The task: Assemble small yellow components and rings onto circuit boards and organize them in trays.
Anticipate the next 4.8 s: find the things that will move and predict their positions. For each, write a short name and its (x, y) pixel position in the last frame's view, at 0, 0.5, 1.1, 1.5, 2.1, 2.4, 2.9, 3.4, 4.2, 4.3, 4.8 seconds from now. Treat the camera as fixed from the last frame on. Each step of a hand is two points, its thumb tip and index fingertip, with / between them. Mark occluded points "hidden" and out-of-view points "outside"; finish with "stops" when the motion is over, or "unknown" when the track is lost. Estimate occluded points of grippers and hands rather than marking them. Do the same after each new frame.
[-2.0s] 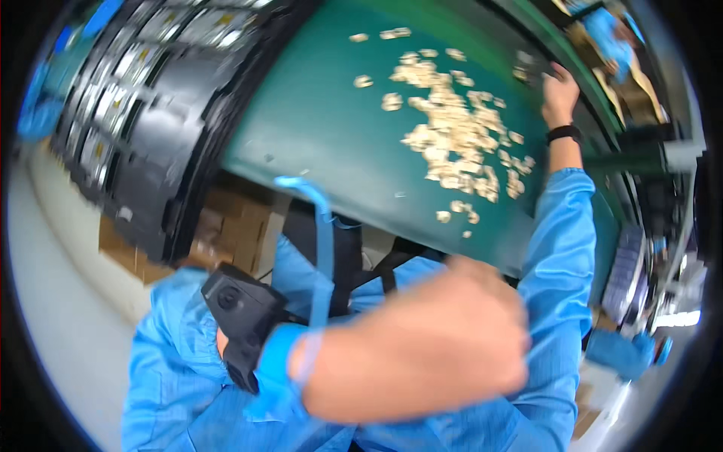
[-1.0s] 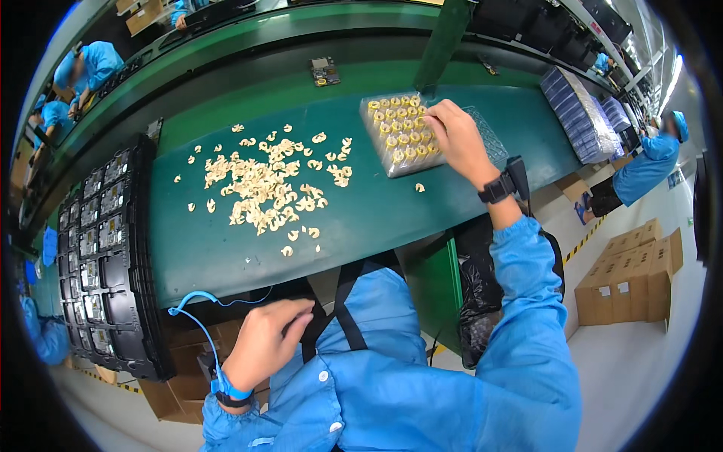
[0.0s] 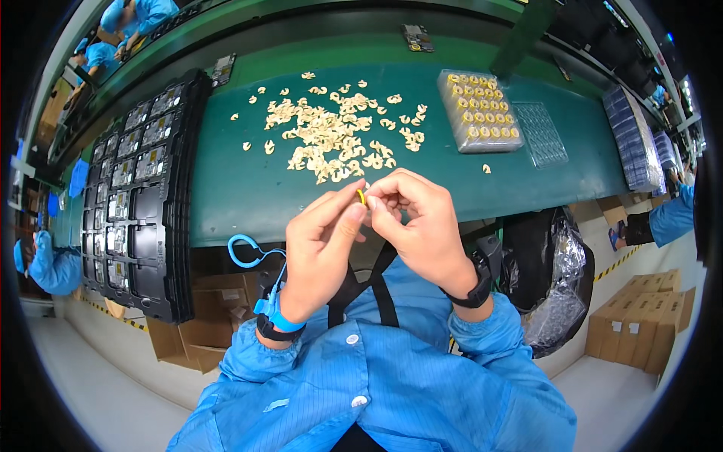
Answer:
black circuit board: (223, 69) (223, 69) (223, 69) (223, 69) (223, 69) (257, 56) (263, 43) (368, 145) (351, 166) stops
small yellow ring: (361, 197) (328, 186) (338, 182) (332, 195) (409, 148) (428, 146) (422, 139) (458, 105) (345, 201) stops
left hand: (357, 208)/(366, 192) (328, 197)/(341, 192) (322, 195)/(336, 194) (323, 199)/(335, 197) (270, 100)/(269, 93) (251, 73)/(238, 80) (254, 58)/(254, 56) (332, 184)/(347, 171) (321, 203)/(337, 186) stops
right hand: (372, 208)/(371, 204) (385, 159)/(382, 154) (357, 192)/(349, 183) (346, 202)/(342, 188) (408, 155)/(410, 148) (422, 161)/(434, 148) (413, 163)/(431, 141) (393, 163)/(454, 114) (355, 205)/(357, 202) stops

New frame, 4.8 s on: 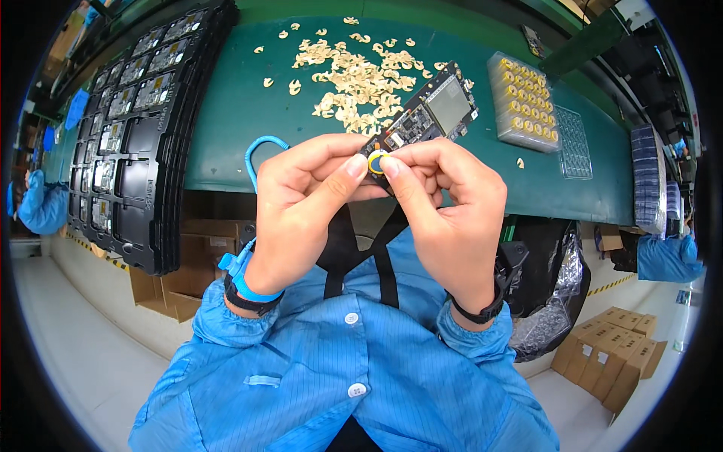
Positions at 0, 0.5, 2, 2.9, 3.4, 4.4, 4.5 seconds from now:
black circuit board: (424, 122) (422, 118) (333, 48) (480, 9) stops
small yellow ring: (377, 163) (378, 156) (312, 85) (474, 14) stops
small yellow ring: hidden hidden hidden (534, 80) (443, 179) (401, 177) (400, 178)
left hand: (355, 162)/(374, 144) (362, 168)/(369, 142) (318, 119)/(326, 107) (289, 118)/(292, 116) (385, 174)/(392, 156) (388, 178)/(391, 168) (387, 180)/(390, 169)
right hand: (394, 169)/(400, 169) (393, 168)/(402, 169) (377, 95)/(382, 84) (536, 89)/(536, 86) (451, 180)/(444, 161) (409, 188)/(409, 184) (408, 187)/(409, 184)

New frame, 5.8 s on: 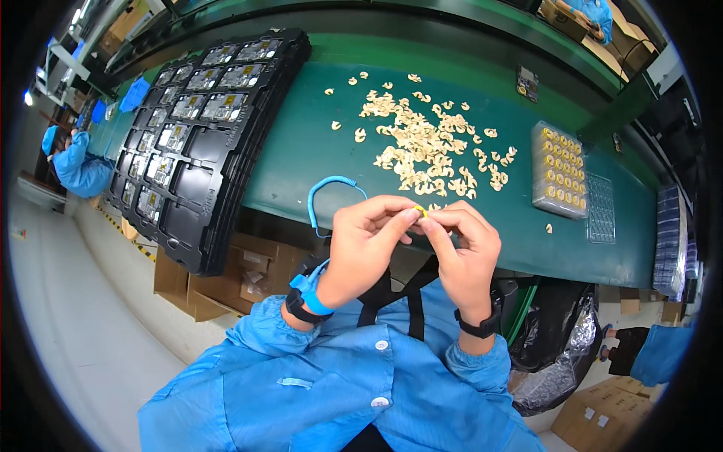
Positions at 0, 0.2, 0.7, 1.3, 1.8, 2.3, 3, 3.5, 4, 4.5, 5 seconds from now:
black circuit board: hidden hidden hidden hidden hidden (328, 30) (328, 30) (336, 20) (340, 15) (533, 188) (502, 189)
small yellow ring: (420, 210) (415, 234) (379, 210) (401, 217) (442, 225) (446, 229) (520, 183) (493, 180) (505, 172) (573, 183) (562, 180)
left hand: (413, 216)/(420, 210) (409, 227)/(423, 228) (369, 215)/(384, 214) (393, 222)/(403, 222) (425, 224)/(428, 222) (440, 235)/(440, 237) (329, 43)/(330, 44) (285, 39)/(280, 32) (323, 13)/(322, 9) (491, 167)/(486, 146) (446, 213)/(460, 199)
right hand: (428, 225)/(431, 220) (416, 238)/(420, 224) (394, 215)/(389, 200) (408, 228)/(407, 220) (445, 239)/(447, 229) (458, 236)/(459, 230) (510, 207)/(523, 190) (476, 213)/(500, 188) (484, 208)/(512, 182) (502, 211)/(564, 194) (500, 216)/(561, 191)

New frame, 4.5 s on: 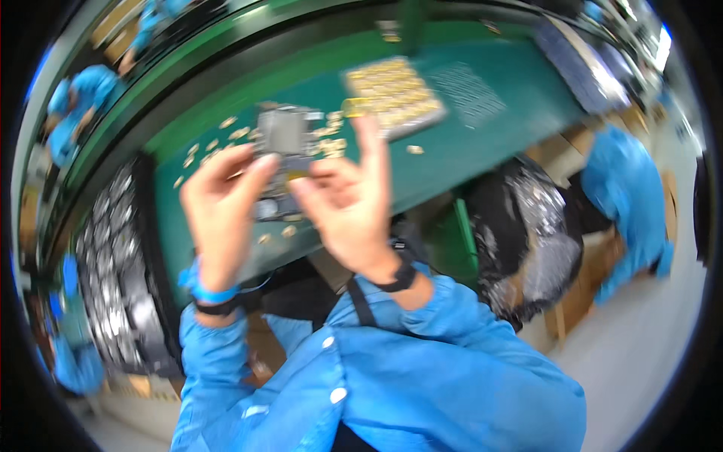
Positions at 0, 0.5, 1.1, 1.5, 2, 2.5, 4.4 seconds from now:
black circuit board: (284, 160) (266, 184) (253, 198) (251, 201) (249, 203) (265, 193) (216, 127)
small yellow ring: (354, 107) (323, 121) (255, 242) (252, 244) (251, 242) (259, 236) (219, 159)
left hand: (268, 167)/(259, 153) (263, 230)/(271, 208) (249, 239)/(263, 214) (246, 239)/(259, 217) (258, 246)/(257, 221) (267, 242)/(265, 218) (210, 231)/(208, 223)
right hand: (299, 192)/(362, 120) (305, 195)/(347, 124) (275, 234)/(277, 235) (273, 236)/(276, 235) (273, 238)/(274, 234) (280, 237)/(279, 236) (233, 135)/(237, 132)

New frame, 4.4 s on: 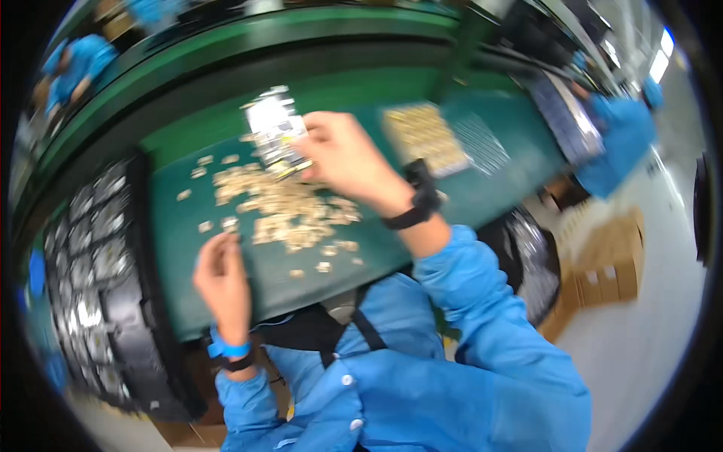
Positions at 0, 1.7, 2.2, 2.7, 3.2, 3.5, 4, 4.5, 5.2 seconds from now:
black circuit board: (277, 133) (336, 77) stops
small yellow ring: (279, 171) (337, 88) stops
left hand: (230, 247)/(227, 238) (234, 244)/(234, 242) (211, 235)/(212, 226) (215, 248)/(216, 239) (224, 248)/(226, 239) (224, 247)/(226, 237) (222, 244)/(223, 236) (216, 247)/(216, 239) (236, 99)/(239, 101)

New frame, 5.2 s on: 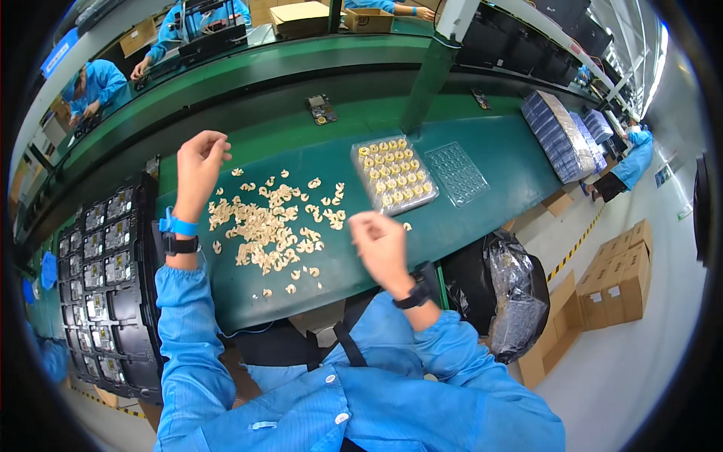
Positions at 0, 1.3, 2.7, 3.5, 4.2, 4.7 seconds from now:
black circuit board: (322, 108) (322, 108) (322, 108) (322, 108) (374, 101) (327, 87)
small yellow ring: hidden (259, 166) (261, 168) (262, 167) (374, 70) (347, 87)
left hand: (222, 144)/(226, 144) (256, 167)/(259, 163) (256, 169)/(265, 166) (259, 170)/(266, 173) (257, 169)/(263, 169) (251, 168)/(258, 167)
right hand: (352, 227)/(353, 227) (272, 169)/(269, 168) (275, 177)/(277, 174) (276, 175)/(271, 164) (367, 96)/(380, 73) (330, 98)/(344, 75)

